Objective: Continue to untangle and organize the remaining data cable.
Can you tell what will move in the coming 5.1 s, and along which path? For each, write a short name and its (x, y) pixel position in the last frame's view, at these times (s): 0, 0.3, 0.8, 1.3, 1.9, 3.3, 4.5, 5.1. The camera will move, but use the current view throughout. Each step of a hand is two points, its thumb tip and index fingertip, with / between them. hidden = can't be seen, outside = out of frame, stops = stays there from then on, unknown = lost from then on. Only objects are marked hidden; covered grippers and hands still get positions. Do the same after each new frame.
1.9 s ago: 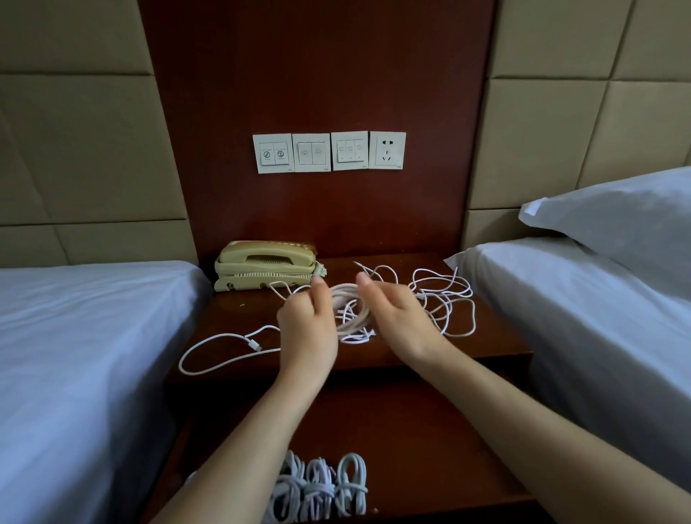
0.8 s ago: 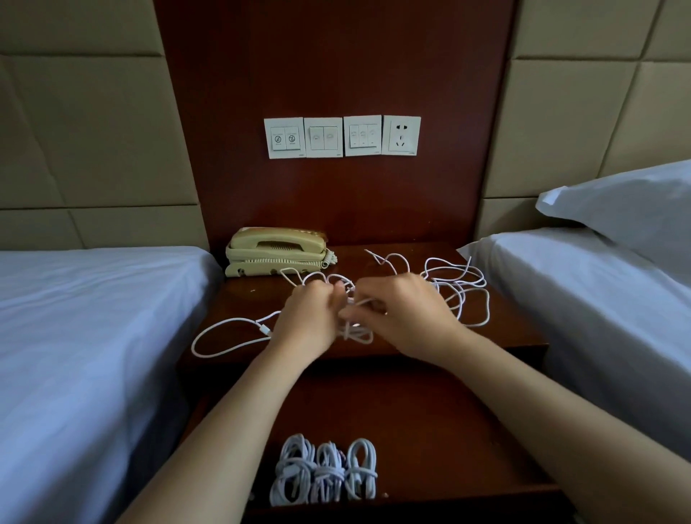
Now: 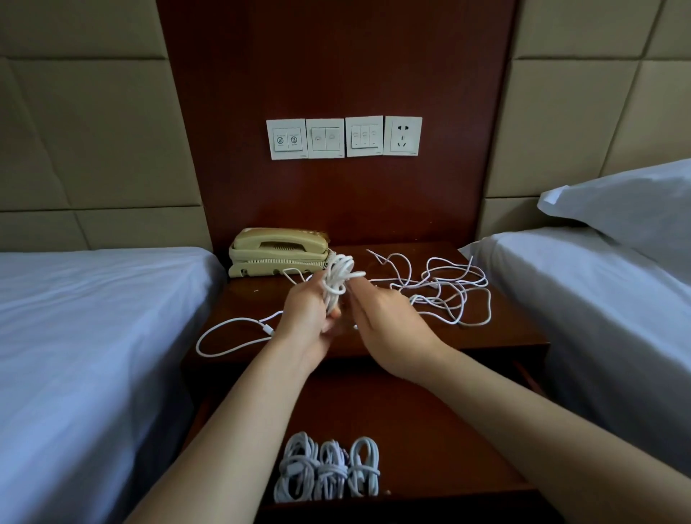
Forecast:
white data cable: (338, 280) (342, 280) (339, 277) (341, 280) (336, 280) (336, 269) (376, 315) (399, 370)
left hand: (329, 276)/(339, 287) (323, 276)/(348, 288) (316, 252)/(342, 300) (318, 257)/(357, 287) (314, 261)/(352, 288) (309, 259)/(352, 272) (371, 289)/(393, 341) (392, 347)/(391, 362)
right hand: (347, 297)/(346, 305) (335, 295)/(347, 308) (349, 290)/(350, 297) (355, 283)/(370, 306) (352, 288)/(345, 304) (341, 288)/(341, 294) (377, 292)/(376, 298) (394, 342)/(399, 344)

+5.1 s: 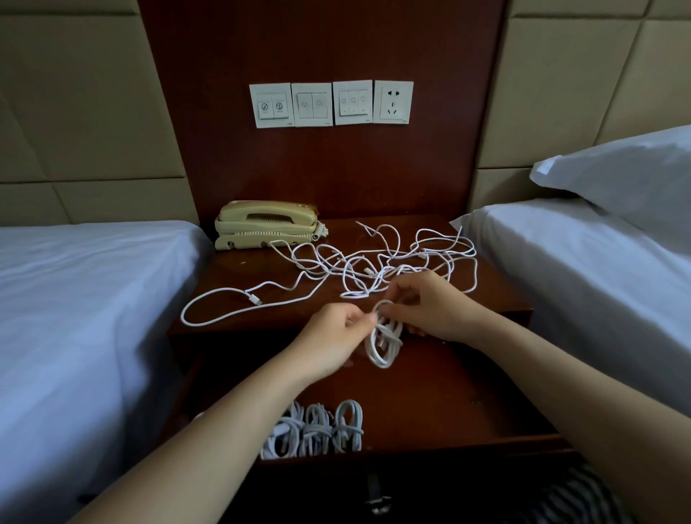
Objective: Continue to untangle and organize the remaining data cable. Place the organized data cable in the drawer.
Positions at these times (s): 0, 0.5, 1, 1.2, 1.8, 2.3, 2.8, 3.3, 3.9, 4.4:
white data cable: (383, 335) (381, 400) (382, 437) (382, 437) (377, 418) stops
white data cable: (369, 271) (369, 271) (369, 271) (369, 271) (369, 271) (347, 264) (357, 251) (349, 250) (322, 256) (323, 249)
left hand: (375, 312)/(375, 327) (383, 398)/(375, 391) (377, 431)/(370, 421) (372, 409)/(369, 402) (311, 289)/(303, 273) (321, 279)/(317, 257) (318, 243)/(315, 236) (301, 241)/(293, 264) (314, 241)/(329, 252) (272, 239)/(277, 255)
right hand: (377, 307)/(383, 310) (377, 374)/(384, 371) (382, 416)/(378, 414) (383, 397)/(378, 405) (368, 277)/(372, 248) (348, 279)/(356, 285) (380, 241)/(378, 243) (399, 247)/(400, 262) (326, 257)/(319, 251) (352, 235)/(370, 257)

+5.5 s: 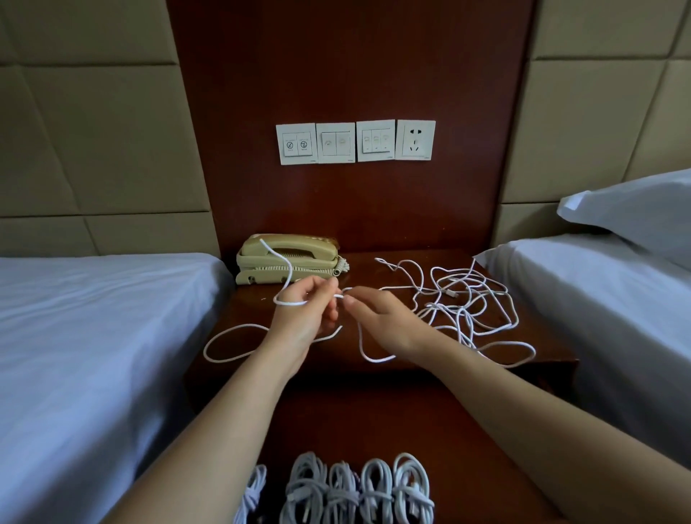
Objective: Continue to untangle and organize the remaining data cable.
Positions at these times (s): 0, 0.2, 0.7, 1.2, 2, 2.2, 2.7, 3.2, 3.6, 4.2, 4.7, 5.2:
white data cable: (340, 295) (337, 291) (337, 291) (365, 302) (367, 268) (359, 272) (369, 263) (341, 317) (351, 304) (374, 290) (356, 315) (361, 304)
left hand: (334, 279)/(338, 296) (326, 272)/(334, 290) (282, 281)/(292, 279) (322, 299)/(346, 292) (337, 309)/(352, 315) (337, 318)/(348, 329) (366, 267)/(353, 298) (321, 253)/(327, 281) (344, 267)/(365, 293) (380, 270)/(376, 303) (340, 254)/(347, 278) (356, 265)/(371, 298)
right hand: (340, 299)/(339, 318) (345, 292)/(344, 313) (386, 269)/(383, 282) (416, 256)/(413, 268) (394, 288)/(385, 290) (384, 270)/(381, 291) (391, 271)/(386, 291) (340, 328)/(349, 346) (352, 293)/(358, 310) (376, 262)/(392, 285) (362, 331)/(363, 350) (363, 291)/(370, 307)

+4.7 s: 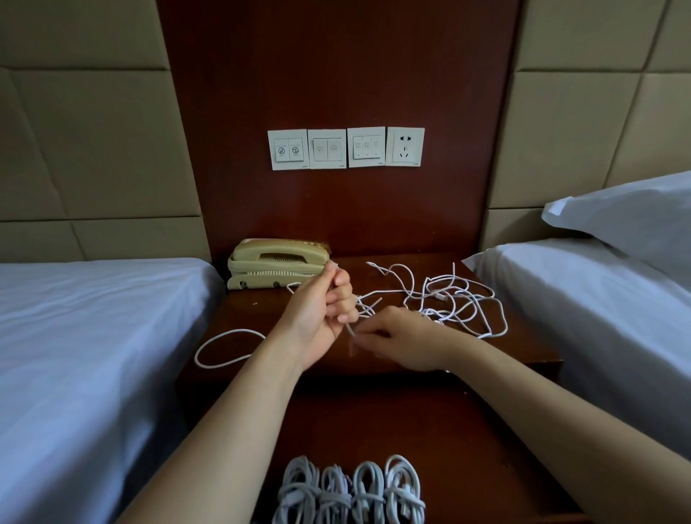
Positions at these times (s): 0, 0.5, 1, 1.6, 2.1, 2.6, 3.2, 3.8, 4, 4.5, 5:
white data cable: (348, 319) (353, 308) (366, 299) (344, 284) (336, 293) (343, 269) (358, 282) (361, 294) (348, 298) (355, 302) (380, 302)
left hand: (332, 259)/(338, 283) (347, 270)/(362, 302) (372, 267)/(361, 309) (287, 259)/(287, 288) (290, 265)/(286, 293) (279, 265)/(279, 291) (326, 264)/(328, 299) (361, 264)/(366, 306) (342, 257)/(348, 288) (347, 266)/(372, 309) (390, 278)/(381, 314)
right hand: (353, 335)/(354, 354) (354, 295)/(361, 311) (366, 284)/(387, 294) (446, 302)/(443, 301) (420, 323)/(421, 320) (446, 273)/(462, 227) (447, 311)/(444, 299) (378, 304)/(391, 326) (356, 338)/(366, 353) (356, 298)/(361, 314) (382, 281)/(408, 303)

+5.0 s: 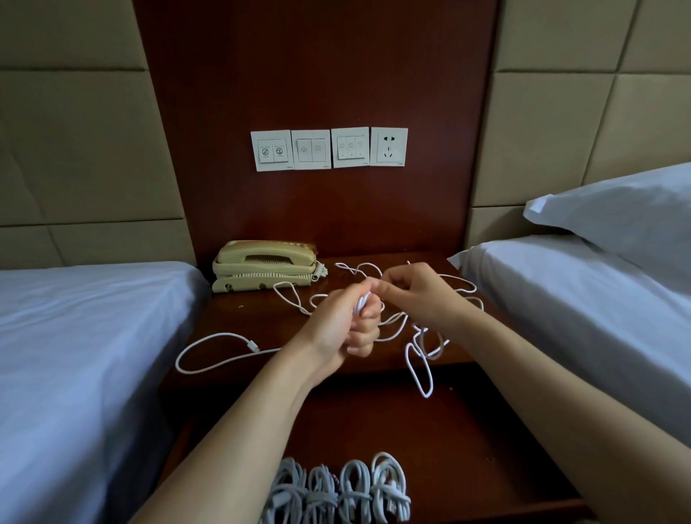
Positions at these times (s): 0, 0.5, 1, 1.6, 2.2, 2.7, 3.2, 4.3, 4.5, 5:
white data cable: (363, 303) (337, 311) (340, 322) (375, 300) (343, 274) (346, 298) (349, 302) (320, 293) (336, 301) (336, 304)
left hand: (372, 278)/(363, 314) (334, 267)/(341, 287) (330, 280)/(345, 311) (393, 301)/(368, 324) (301, 272)/(291, 295) (308, 284)/(304, 309) (325, 292)/(324, 316) (294, 280)/(322, 300) (340, 284)/(348, 310) (343, 306)/(344, 311)
right hand: (365, 281)/(390, 302) (349, 337)/(358, 350) (335, 331)/(351, 338) (382, 274)/(403, 294) (467, 267)/(470, 290) (449, 297)/(459, 321) (443, 324)/(449, 337) (373, 282)/(383, 301) (354, 301)/(362, 311) (366, 303)/(354, 287)

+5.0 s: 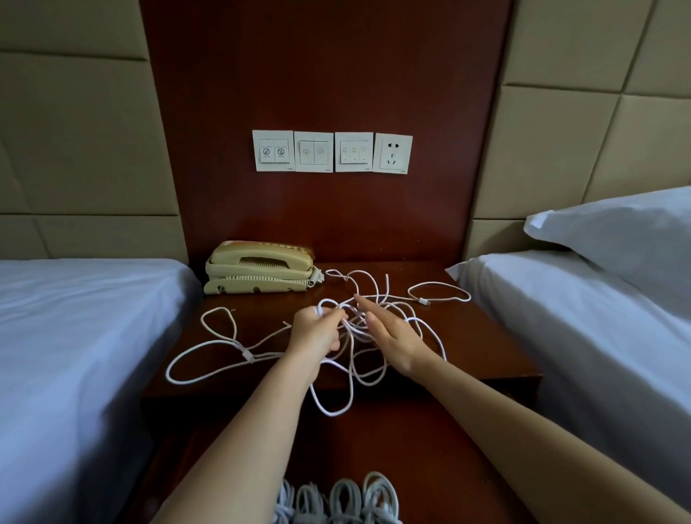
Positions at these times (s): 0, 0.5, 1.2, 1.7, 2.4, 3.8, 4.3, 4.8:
white data cable: (333, 313) (326, 303) (300, 306) (230, 277) (231, 267) (306, 281) (246, 266) (288, 260)
left hand: (340, 315)/(341, 321) (324, 294)/(320, 303) (280, 296)/(293, 309) (209, 273)/(227, 274) (204, 266)/(218, 267) (320, 279)/(309, 304) (234, 268)/(242, 275) (280, 251)/(282, 263)
right hand: (364, 314)/(353, 296) (375, 305)/(365, 281) (358, 308)/(356, 304) (412, 310)/(407, 309) (365, 252)/(370, 258) (323, 269)/(331, 275) (406, 253)/(405, 259) (384, 304)/(386, 322)

